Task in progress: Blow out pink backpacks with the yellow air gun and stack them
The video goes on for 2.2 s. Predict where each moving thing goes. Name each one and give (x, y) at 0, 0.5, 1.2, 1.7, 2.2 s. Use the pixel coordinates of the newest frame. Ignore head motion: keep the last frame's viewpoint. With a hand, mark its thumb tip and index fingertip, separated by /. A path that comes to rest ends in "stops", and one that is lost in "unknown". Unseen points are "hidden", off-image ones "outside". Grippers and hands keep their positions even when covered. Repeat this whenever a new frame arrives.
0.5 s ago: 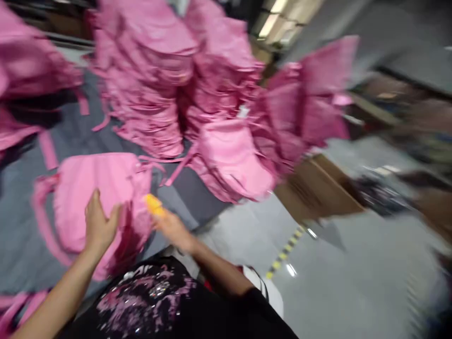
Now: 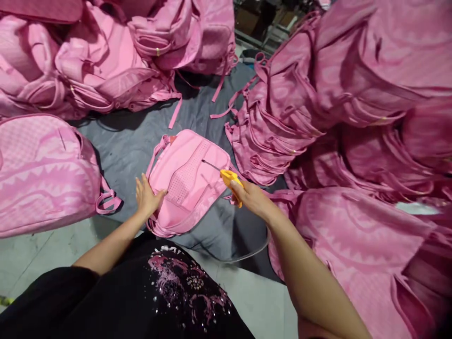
yellow air gun: (217, 199) (205, 169) (231, 162) (207, 172) (237, 192)
left hand: (164, 190)/(144, 175) (149, 173)/(161, 182) (171, 184)/(163, 170) (165, 185)/(160, 169) (187, 220)/(191, 207)

